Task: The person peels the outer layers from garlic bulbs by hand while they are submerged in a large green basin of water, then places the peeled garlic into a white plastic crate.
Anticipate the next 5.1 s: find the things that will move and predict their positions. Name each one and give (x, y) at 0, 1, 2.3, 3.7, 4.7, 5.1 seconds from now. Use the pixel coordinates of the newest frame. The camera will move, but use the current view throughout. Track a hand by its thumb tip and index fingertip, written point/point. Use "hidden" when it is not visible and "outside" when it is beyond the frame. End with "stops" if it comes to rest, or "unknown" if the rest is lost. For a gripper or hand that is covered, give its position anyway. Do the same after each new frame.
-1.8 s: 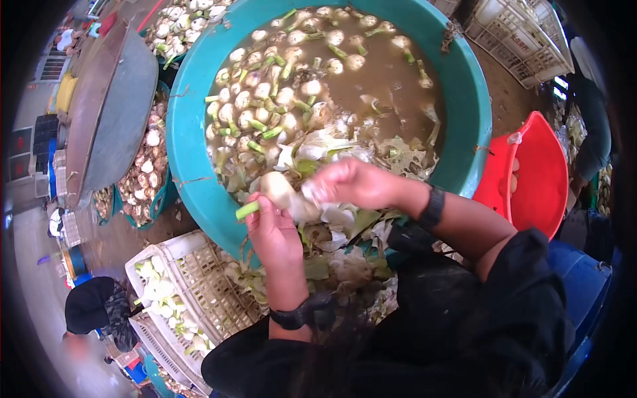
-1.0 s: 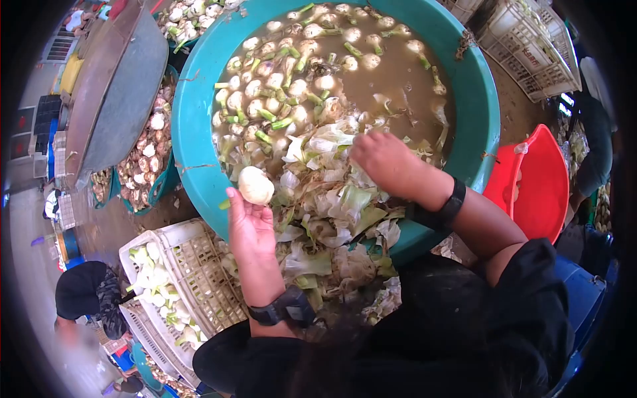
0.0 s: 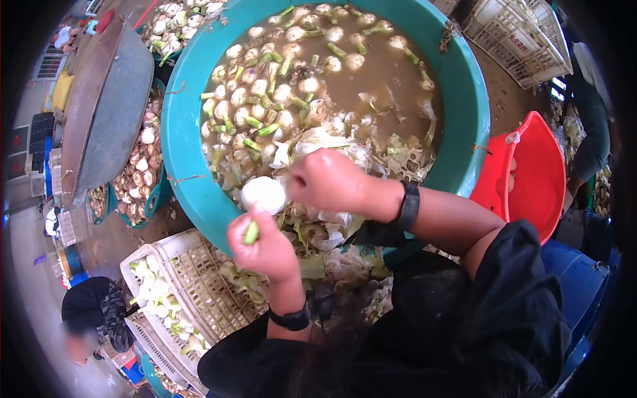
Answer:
garlic bulb with green stem: (427, 84) (324, 137) (259, 183) hidden hidden hidden
garlic bulb with green stem: (398, 43) (398, 43) (398, 43) (270, 176) (238, 175) (232, 192)
left hand: (257, 204)/(251, 211) (269, 175)/(295, 167) (253, 185)/(261, 176) (263, 156)/(268, 154) (230, 183)/(244, 174) (223, 195)/(233, 202)
right hand: (299, 178)/(310, 178) (317, 113)/(310, 99) (316, 170)/(305, 173) (294, 185)/(303, 184) (304, 196)/(299, 199) (277, 188)/(287, 186)

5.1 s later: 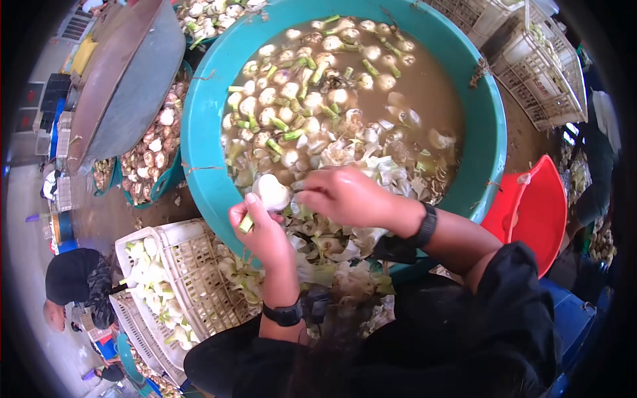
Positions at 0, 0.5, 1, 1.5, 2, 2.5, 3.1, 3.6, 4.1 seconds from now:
garlic bulb with green stem: (312, 125) (312, 125) (308, 130) (292, 149) (286, 210) (287, 208) (300, 238) (269, 201) (258, 211)
left hand: (248, 192)/(256, 201) (251, 201)/(270, 198) (178, 250)/(188, 251) (246, 187)/(251, 187) (279, 192)/(289, 197) (296, 198)/(289, 184) (220, 221)/(238, 199) (264, 208)/(260, 191) (237, 215)/(243, 207)
right hand: (307, 195)/(315, 194) (320, 189)/(334, 182) (306, 130)/(318, 119) (290, 139)/(292, 133) (315, 211)/(319, 205) (299, 203)/(299, 193) (312, 182)/(301, 197) (321, 168)/(308, 180) (283, 233)/(286, 203)

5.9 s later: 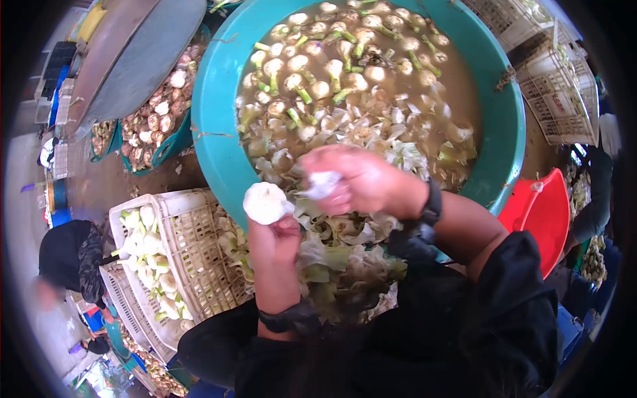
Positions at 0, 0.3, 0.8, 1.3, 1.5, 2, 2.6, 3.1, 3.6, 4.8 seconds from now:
garlic bulb with green stem: (307, 131) (300, 133) (274, 164) (284, 178) (291, 189) (265, 172) (237, 222) hidden hidden hidden
garlic bulb with green stem: hidden hidden hidden (296, 109) (296, 109) (296, 109) (296, 109) (290, 121) (290, 184) hidden
left hand: (252, 192)/(263, 187) (152, 298)/(152, 277) (253, 159)/(272, 159) (265, 163)/(276, 152) (287, 168)/(294, 165) (245, 175)/(255, 170) (214, 215)/(224, 203) (189, 207)/(207, 197) (276, 166)/(284, 160) (269, 168)/(282, 172)
right hand: (308, 154)/(315, 184) (296, 142)/(307, 132) (285, 148)/(283, 145) (298, 175)/(303, 181) (301, 167)/(303, 170) (333, 162)/(315, 167) (258, 228)/(254, 214) (294, 118)/(308, 126) (304, 181)/(313, 187) (326, 194)/(324, 191)

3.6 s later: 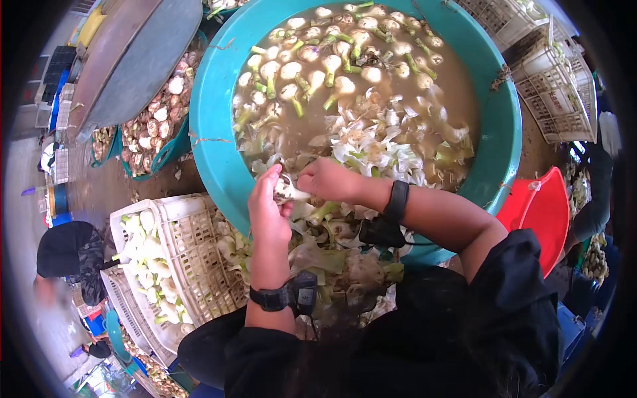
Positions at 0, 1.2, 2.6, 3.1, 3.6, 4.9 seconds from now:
garlic bulb with green stem: (284, 188) hidden (279, 173) (581, 239) hidden hidden
garlic bulb with green stem: (344, 86) (344, 86) (344, 86) (354, 82) (297, 181) (266, 174)
left hand: (270, 171)/(279, 165) (264, 173)/(277, 176) (250, 168)/(270, 166) (290, 160)/(299, 157) (276, 157)/(287, 152) (239, 179)/(261, 171)
right hand: (298, 185)/(307, 191) (320, 198)/(319, 194) (358, 159)/(357, 132) (342, 93)/(336, 86) (316, 167)/(317, 160) (415, 87)/(392, 77)

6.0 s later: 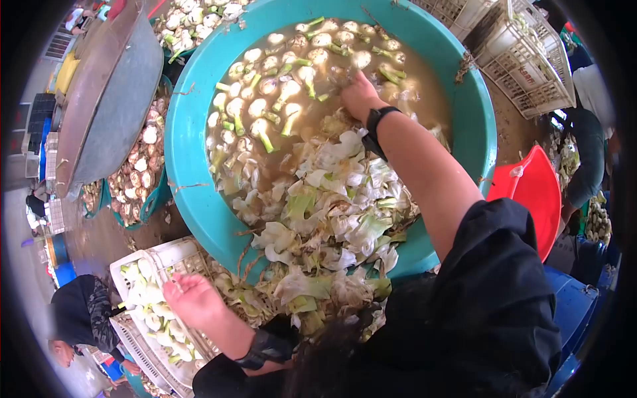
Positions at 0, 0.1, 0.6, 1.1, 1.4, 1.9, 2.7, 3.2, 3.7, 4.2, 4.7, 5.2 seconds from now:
garlic bulb with green stem: (348, 84) (337, 101) (271, 202) (280, 202) (242, 206) (261, 222) (214, 249) hidden hidden hidden hidden hidden
small blemished garlic bulb: hidden hidden (355, 103) (355, 103) (355, 103) (355, 103) (355, 103) (361, 102) (282, 201) stops
left hand: (164, 282)/(169, 277) (184, 249)/(192, 244) (256, 183)/(263, 182) (282, 213)/(277, 188) (221, 209)/(236, 198) (229, 213)/(237, 213) (199, 253)/(202, 242) (202, 229)/(198, 221) (269, 174)/(282, 184) (268, 174)/(284, 185) (268, 173)/(283, 181) (260, 185)/(276, 176)
right hand: (351, 98)/(348, 91) (351, 109)/(353, 106) (295, 202)/(307, 198) (289, 173)/(288, 185) (313, 190)/(298, 188) (262, 199)/(261, 201) (279, 201)/(296, 206) (362, 111)/(369, 115) (298, 202)/(304, 203) (297, 195)/(305, 196) (296, 198)/(305, 200) (292, 193)/(300, 203)

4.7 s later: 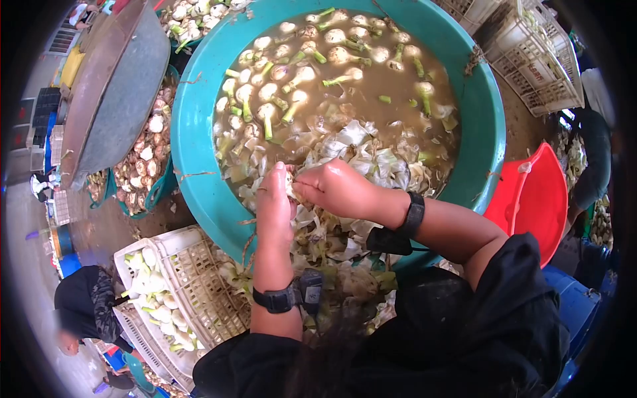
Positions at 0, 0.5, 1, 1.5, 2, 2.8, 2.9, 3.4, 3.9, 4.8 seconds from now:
small blemished garlic bulb: (290, 185) (288, 184) (311, 167) (270, 182) (301, 206) (277, 195) (277, 194) (262, 195) (307, 186) hidden
garlic bulb with green stem: (424, 90) (424, 90) (424, 90) (424, 90) (424, 90) (424, 90) (424, 90) (424, 90) (424, 90) (301, 182)
left hand: (275, 159)/(290, 168) (267, 172)/(284, 163) (303, 197)/(299, 175) (254, 190)/(252, 185) (277, 191)/(276, 186) (253, 190)/(263, 186) (258, 190)/(260, 189) (235, 187)/(248, 187) (269, 179)/(278, 184) (293, 156)/(301, 162)
right hand: (304, 185)/(312, 187) (299, 180)/(307, 191) (311, 161)/(309, 168) (342, 183)/(343, 180) (306, 195)/(306, 188) (345, 164)/(356, 160) (322, 186)/(336, 184) (333, 149)/(341, 157) (325, 141)/(318, 167) (323, 191)/(329, 187)

